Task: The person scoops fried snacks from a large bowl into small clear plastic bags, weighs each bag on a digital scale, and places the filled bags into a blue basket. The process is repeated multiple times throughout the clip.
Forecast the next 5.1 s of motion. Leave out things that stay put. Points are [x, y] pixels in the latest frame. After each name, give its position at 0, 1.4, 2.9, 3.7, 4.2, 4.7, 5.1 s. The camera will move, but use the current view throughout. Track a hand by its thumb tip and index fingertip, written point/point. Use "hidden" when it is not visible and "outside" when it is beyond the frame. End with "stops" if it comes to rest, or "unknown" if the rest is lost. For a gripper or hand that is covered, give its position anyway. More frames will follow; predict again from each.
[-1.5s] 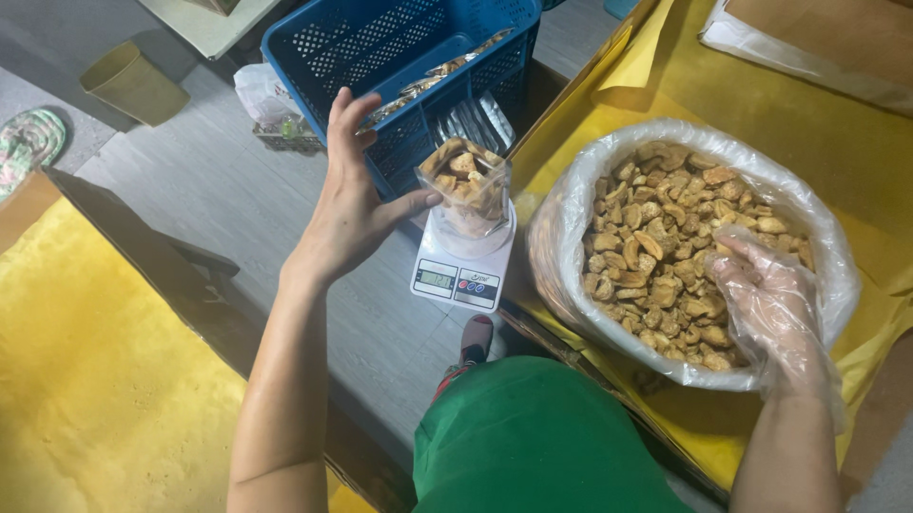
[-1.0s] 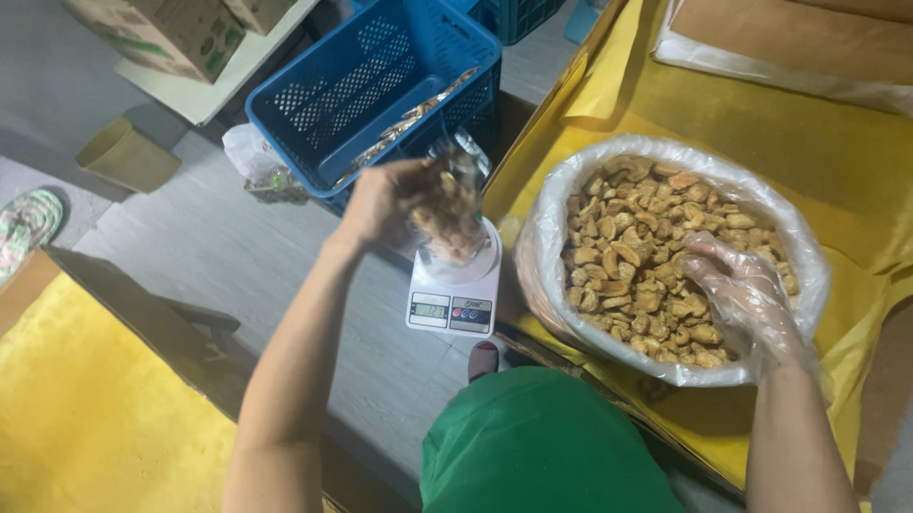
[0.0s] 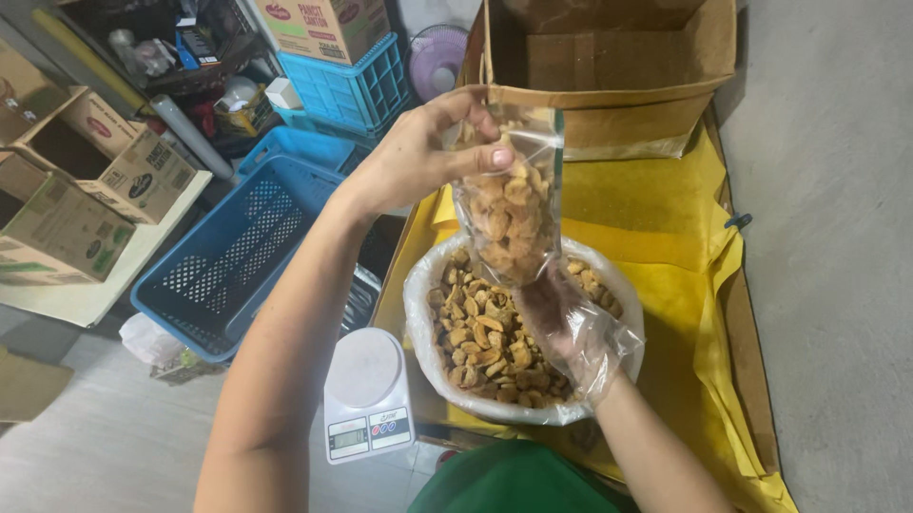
clear pouch filled with snacks: [509, 197] [519, 245] [496, 260] [504, 418] [498, 425] [505, 437] [467, 461]
left hand: [508, 158]/[492, 147] [526, 186]/[511, 184] [498, 200]/[493, 194] [484, 351]/[478, 349] [494, 343]/[497, 336] [461, 381]/[444, 372] [411, 392]/[413, 367]
right hand: [555, 262]/[533, 255] [554, 300]/[544, 282] [544, 326]/[520, 319] [490, 345]/[487, 333] [516, 346]/[506, 341] [521, 352]/[509, 351] [455, 366]/[454, 370]

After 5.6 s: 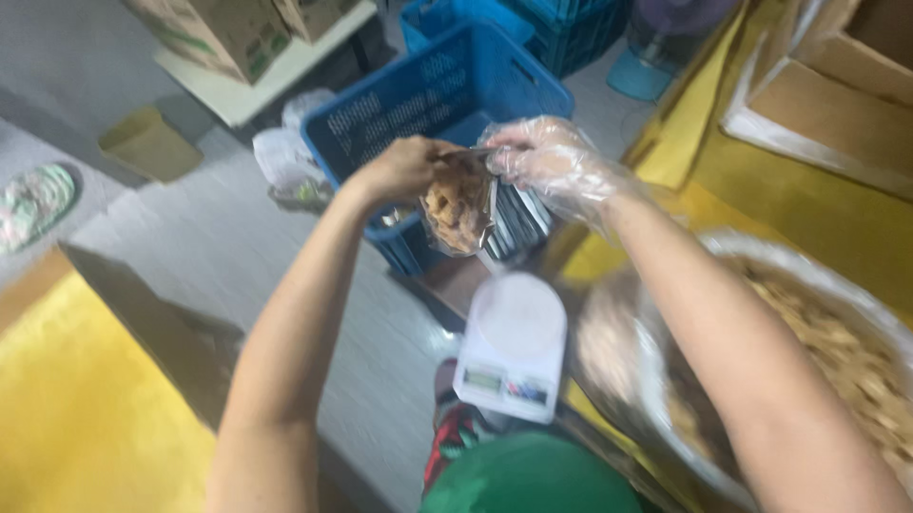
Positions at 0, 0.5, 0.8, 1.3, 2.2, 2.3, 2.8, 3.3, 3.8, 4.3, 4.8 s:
clear pouch filled with snacks: [459, 202] [390, 130] [382, 143] [398, 206] [403, 184] stops
large plastic bag of fried snacks: [778, 378] [778, 378] [778, 378] [778, 378] [778, 378] [778, 378] [778, 378] [707, 339] [689, 349] [697, 355] [683, 356]
left hand: [454, 168]/[463, 156] [410, 147]/[409, 131] [387, 150]/[393, 137] [399, 216]/[407, 196] [493, 253]/[497, 253] [492, 252]/[495, 252] [498, 219]/[482, 228] [643, 255]/[621, 231] [619, 233]/[608, 241] [612, 203]/[595, 220] [678, 222]/[659, 240]
right hand: [493, 163]/[484, 151] [422, 127]/[414, 117] [429, 133]/[430, 129] [410, 170]/[409, 165] [528, 223]/[529, 215] [524, 229]/[525, 222] [600, 234]/[596, 218] [883, 378]/[886, 387] outside outside [843, 314]/[823, 322]

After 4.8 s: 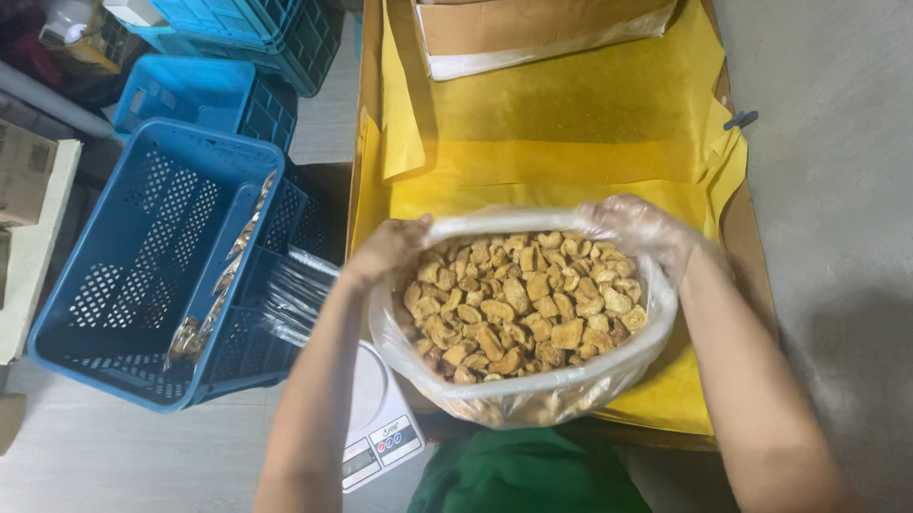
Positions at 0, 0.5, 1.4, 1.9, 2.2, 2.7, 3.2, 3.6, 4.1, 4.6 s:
left hand: [426, 223]/[432, 240] [464, 252]/[452, 220] [403, 253]/[410, 267] [401, 349]/[414, 356] [413, 376]/[411, 370] [428, 390]/[376, 387] [433, 408]/[425, 388] [394, 355]/[364, 351] [387, 341]/[403, 332] [397, 277]/[381, 285]
right hand: [585, 219]/[584, 227] [544, 239]/[555, 222] [639, 256]/[628, 260] [653, 325]/[635, 318] [665, 345]/[658, 336] [659, 367]/[683, 349] [658, 383]/[651, 374] [644, 363]/[665, 335] [661, 350]/[645, 346] [651, 261]/[652, 264]

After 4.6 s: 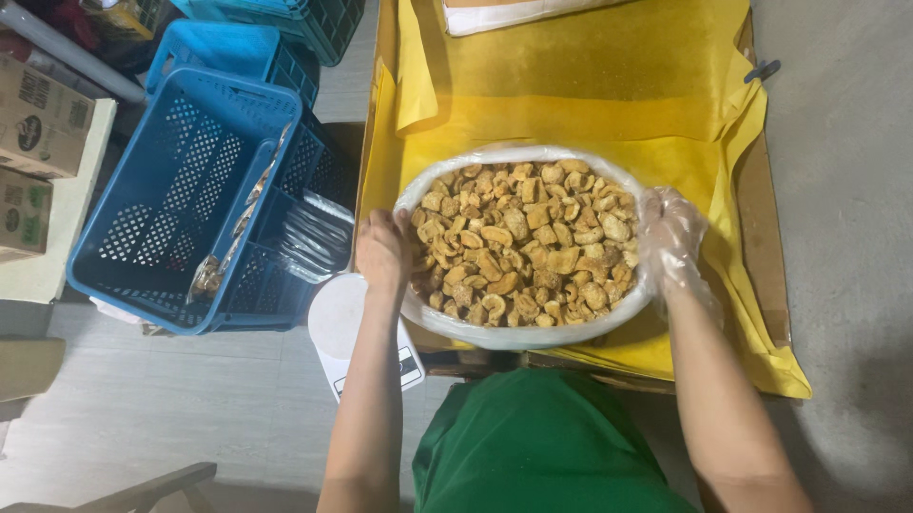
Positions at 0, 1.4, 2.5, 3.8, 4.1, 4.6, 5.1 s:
left hand: [401, 211]/[387, 221] [514, 247]/[504, 241] [478, 286]/[480, 259] [469, 259]/[482, 238] [472, 254]/[476, 225] [438, 263]/[429, 234] [403, 278]/[399, 243]
right hand: [644, 193]/[648, 201] [606, 249]/[604, 225] [552, 294]/[540, 261] [687, 242]/[662, 227] [644, 302]/[638, 296] [567, 213]/[568, 196] [596, 291]/[592, 221]

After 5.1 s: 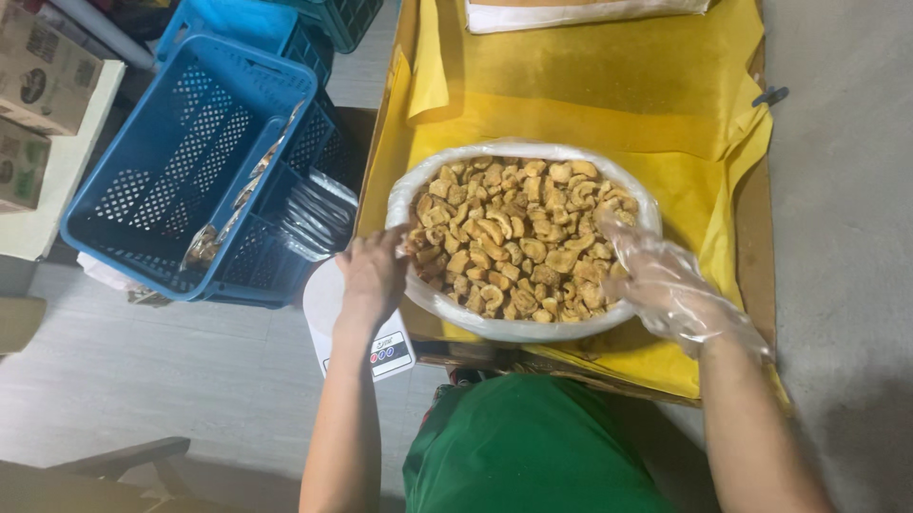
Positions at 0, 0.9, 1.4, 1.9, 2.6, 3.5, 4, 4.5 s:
empty clear and silver pouch: hidden hidden hidden hidden hidden [434, 164] [451, 158] [449, 119]
left hand: [406, 259]/[405, 223] [425, 214]/[414, 229] [494, 490]/[515, 465] [284, 353]/[264, 338] [320, 241]/[323, 237] [507, 188]/[499, 179] [519, 191]/[526, 189] [472, 179]/[471, 102]
right hand: [599, 284]/[601, 215] [620, 206]/[609, 179] [542, 219]/[532, 189] [478, 200]/[465, 184] [438, 227]/[450, 206] [531, 188]/[515, 197] [534, 182]/[527, 190] [529, 142]/[524, 144]

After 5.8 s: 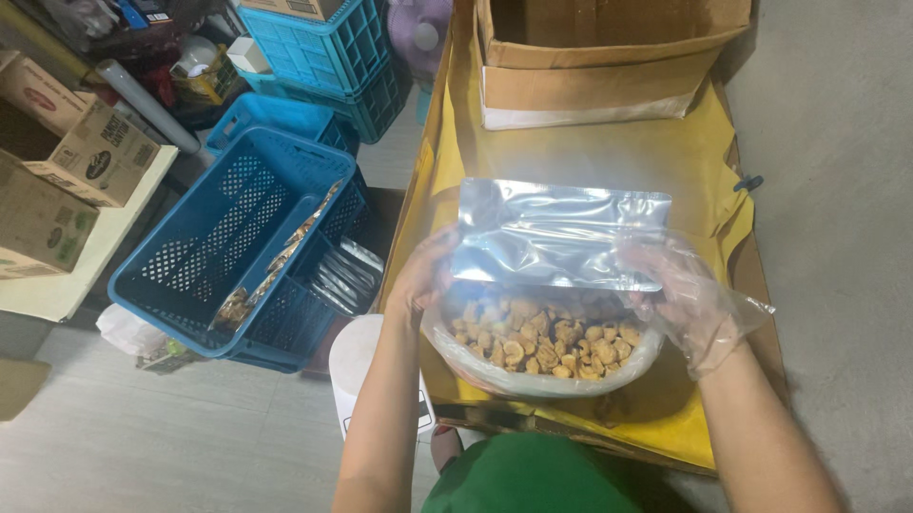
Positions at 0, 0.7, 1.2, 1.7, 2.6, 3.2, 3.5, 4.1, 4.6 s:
empty clear and silver pouch: [561, 237] [559, 251] [560, 256] [557, 250] [578, 221] [487, 168] [458, 183] [435, 185] [444, 190]
left hand: [451, 238]/[465, 225] [479, 245]/[475, 207] [483, 253]/[475, 213] [481, 244]/[465, 227] [468, 220]/[457, 197] [449, 184]/[485, 133] [419, 182]/[448, 130] [403, 193]/[423, 142] [403, 191]/[427, 138]
right hand: [656, 253]/[636, 240] [637, 258]/[616, 254] [620, 265]/[613, 260] [635, 260]/[622, 251] [637, 218]/[627, 218] [545, 271]/[568, 183] [523, 314]/[494, 253] [498, 334]/[482, 277] [511, 321]/[491, 286]

